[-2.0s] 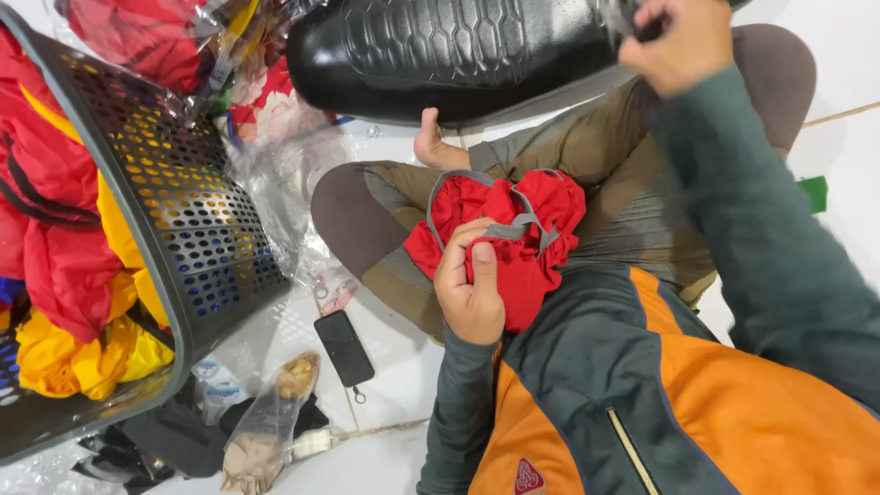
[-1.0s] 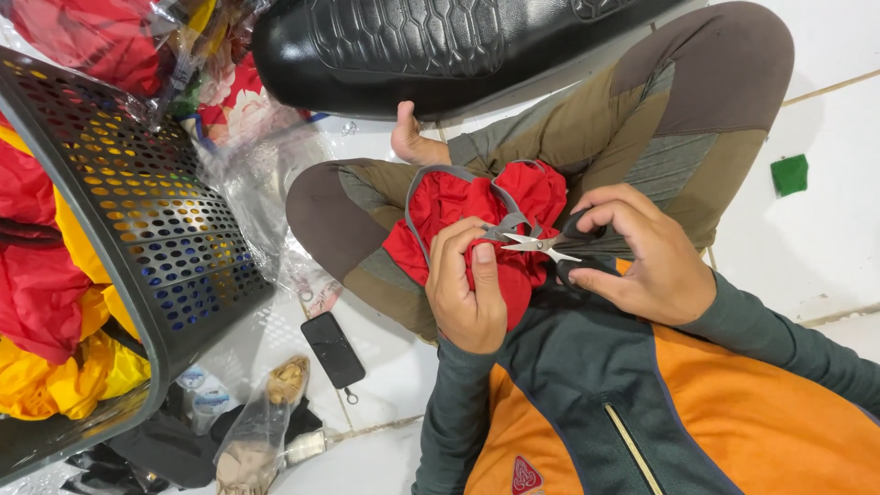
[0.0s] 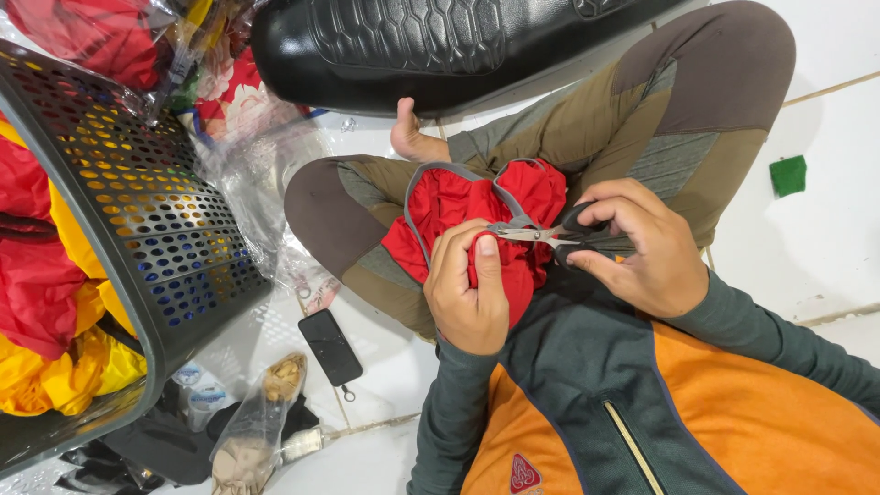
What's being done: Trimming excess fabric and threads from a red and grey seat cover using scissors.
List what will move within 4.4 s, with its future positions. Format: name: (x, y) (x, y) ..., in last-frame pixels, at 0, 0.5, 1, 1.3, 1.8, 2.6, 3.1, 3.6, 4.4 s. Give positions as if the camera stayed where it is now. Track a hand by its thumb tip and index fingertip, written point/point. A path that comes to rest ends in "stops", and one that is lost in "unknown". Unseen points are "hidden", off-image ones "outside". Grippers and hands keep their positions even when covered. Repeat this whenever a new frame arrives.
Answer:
black-handled scissors: (550, 237) (550, 237) (567, 222) (553, 233) (551, 238) (549, 237) (564, 226) (547, 244) (552, 241)
right hand: (565, 246)/(583, 223) (564, 244)/(585, 227) (571, 239)/(598, 210) (565, 254)/(589, 218) (563, 256)/(582, 221) (568, 245)/(583, 223) (571, 242)/(594, 215) (562, 263)/(579, 230) (569, 248)/(582, 223)

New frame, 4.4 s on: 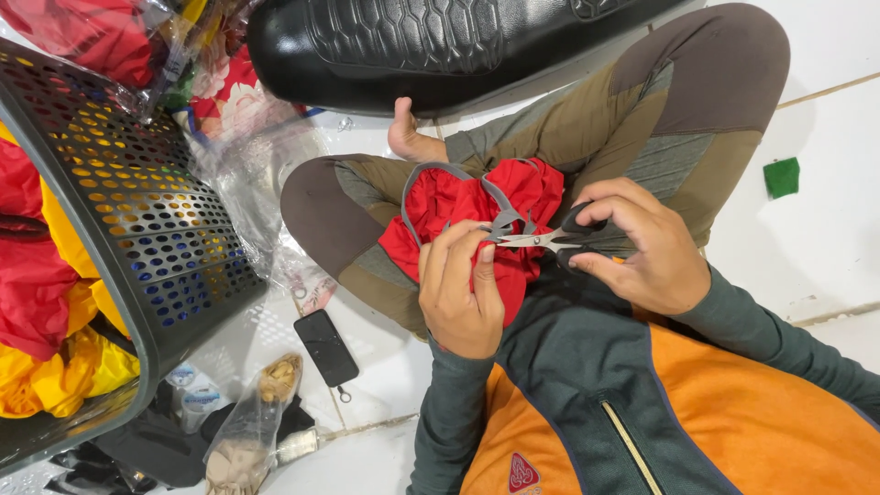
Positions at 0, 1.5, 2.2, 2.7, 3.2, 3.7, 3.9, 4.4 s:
black-handled scissors: (550, 241) (555, 231) (551, 238) (548, 239) (567, 220) (558, 243) stops
left hand: (486, 242)/(492, 233) (482, 242)/(491, 238) (475, 240)/(491, 236) (481, 244)/(492, 235) (519, 250)/(529, 243) (475, 246)/(494, 243) (478, 246)/(496, 243) (487, 250)/(491, 240)
right hand: (567, 248)/(581, 223) (575, 225)/(592, 216) (566, 251)/(588, 222) (564, 254)/(586, 225) (572, 241)/(596, 213) (576, 259)/(598, 225) (572, 258)/(595, 225) (576, 263)/(590, 226)

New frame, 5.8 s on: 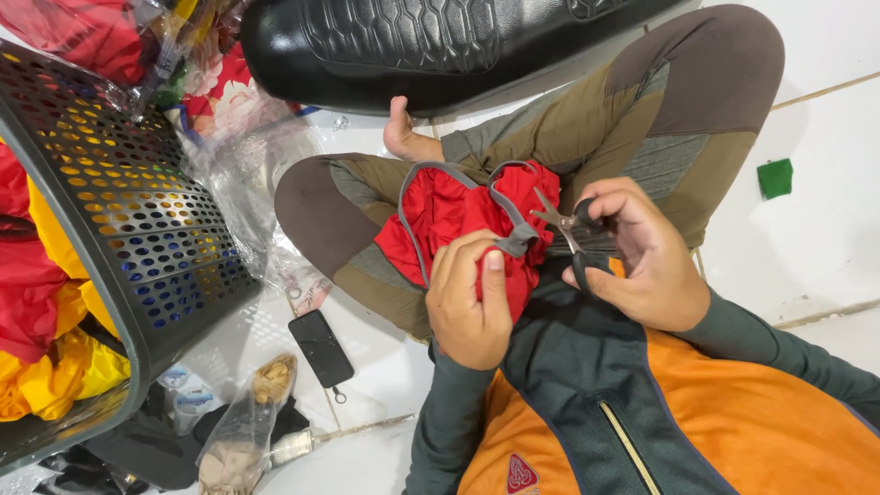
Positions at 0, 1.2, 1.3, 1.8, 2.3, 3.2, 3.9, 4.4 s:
black-handled scissors: (568, 227) (545, 247) (543, 247) (545, 247) (555, 239) (546, 249) (546, 246) (555, 234)
left hand: (488, 251)/(504, 251) (484, 253)/(500, 251) (486, 254)/(497, 251) (487, 252)/(495, 244) (476, 249)/(489, 244) (477, 249)/(488, 244) (475, 250)/(484, 242) (472, 247)/(484, 237)
right hand: (562, 273)/(587, 224) (557, 274)/(576, 233) (557, 272)/(575, 233) (555, 268)/(576, 237) (563, 258)/(588, 228) (562, 258)/(581, 233) (562, 248)/(584, 233) (565, 255)/(592, 217)

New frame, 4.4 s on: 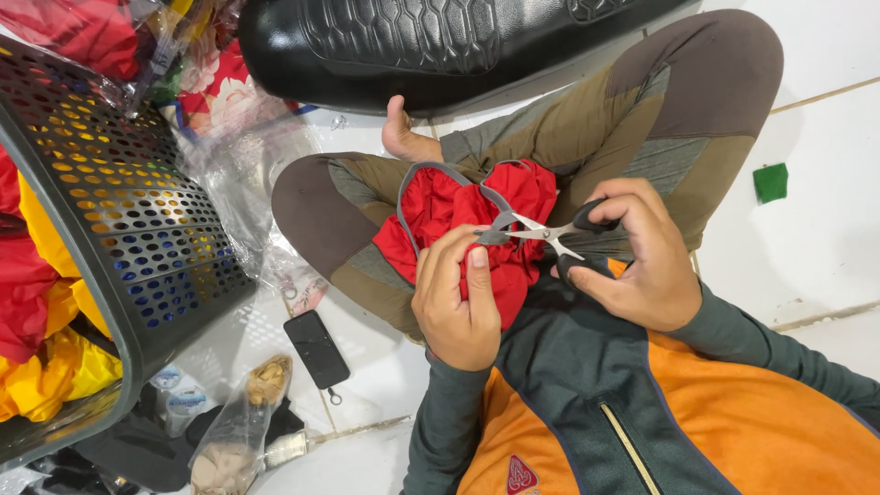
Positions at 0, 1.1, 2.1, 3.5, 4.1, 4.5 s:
black-handled scissors: (555, 235) (538, 241) (541, 249) (535, 252) (552, 251) (552, 230)
left hand: (474, 247)/(485, 237) (481, 245)/(485, 233) (470, 250)/(479, 240) (492, 254)/(502, 262) (482, 248)/(494, 254) (484, 243)/(493, 249)
right hand: (566, 256)/(594, 218) (548, 274)/(563, 235) (558, 265)/(578, 233) (534, 243)/(562, 212) (522, 252)/(545, 228) (533, 244)/(545, 209)

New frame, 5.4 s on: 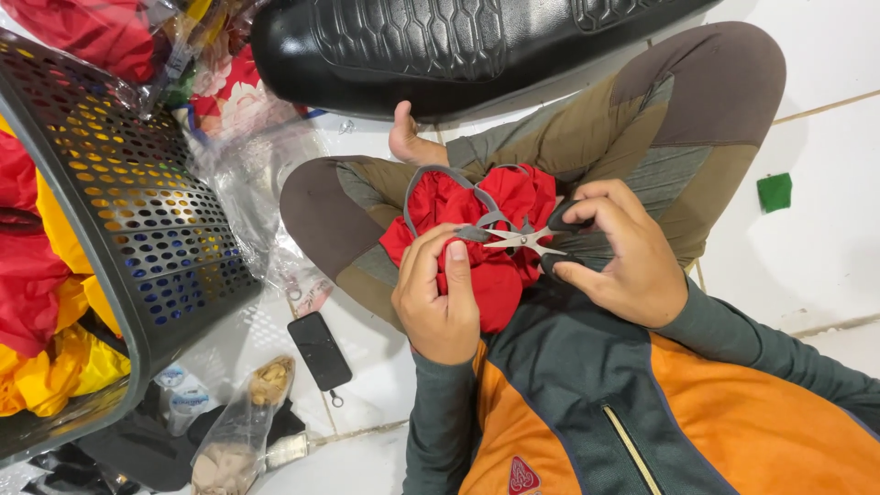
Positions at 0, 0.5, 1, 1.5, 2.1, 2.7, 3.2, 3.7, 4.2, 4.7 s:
black-handled scissors: (531, 241) (526, 243) (529, 241) (533, 241) (536, 242) (538, 242) (533, 242) (532, 239) (526, 236) (554, 232)
left hand: (451, 244)/(466, 238) (460, 247)/(474, 244) (458, 250)/(472, 250) (461, 251)/(474, 254) (457, 252)/(473, 257) (451, 249)/(468, 243) (458, 250)/(473, 241) (467, 246)/(467, 233) (482, 246)/(476, 234) (471, 248)/(473, 234)
right hand: (556, 260)/(568, 221) (544, 270)/(551, 230) (551, 251)/(565, 222) (561, 247)/(573, 221) (561, 238)/(577, 223) (557, 256)/(579, 226) (552, 260)/(573, 230) (549, 259)/(571, 231) (539, 272)/(555, 240) (564, 261)/(584, 226)

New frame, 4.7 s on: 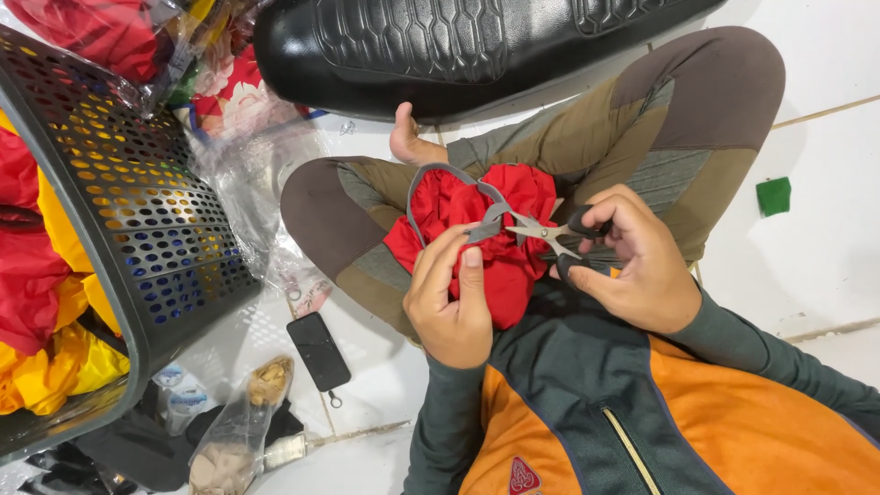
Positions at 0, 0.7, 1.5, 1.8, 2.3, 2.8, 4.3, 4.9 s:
black-handled scissors: (553, 234) (582, 233) (566, 256) (584, 245) (596, 231) (593, 214) (546, 239) (543, 239)
left hand: (470, 248)/(473, 234) (469, 249)/(474, 236) (487, 248)/(500, 250) (479, 246)/(494, 245) (486, 240)/(498, 237) (466, 244)/(472, 234) (462, 247)/(473, 239) (458, 247)/(470, 239)
right hand: (563, 263)/(583, 228) (559, 254)/(573, 219) (517, 249)/(544, 226) (530, 242)/(558, 224) (537, 229)/(571, 209) (555, 253)/(575, 191) (564, 244)/(584, 227) (559, 241)/(580, 228)

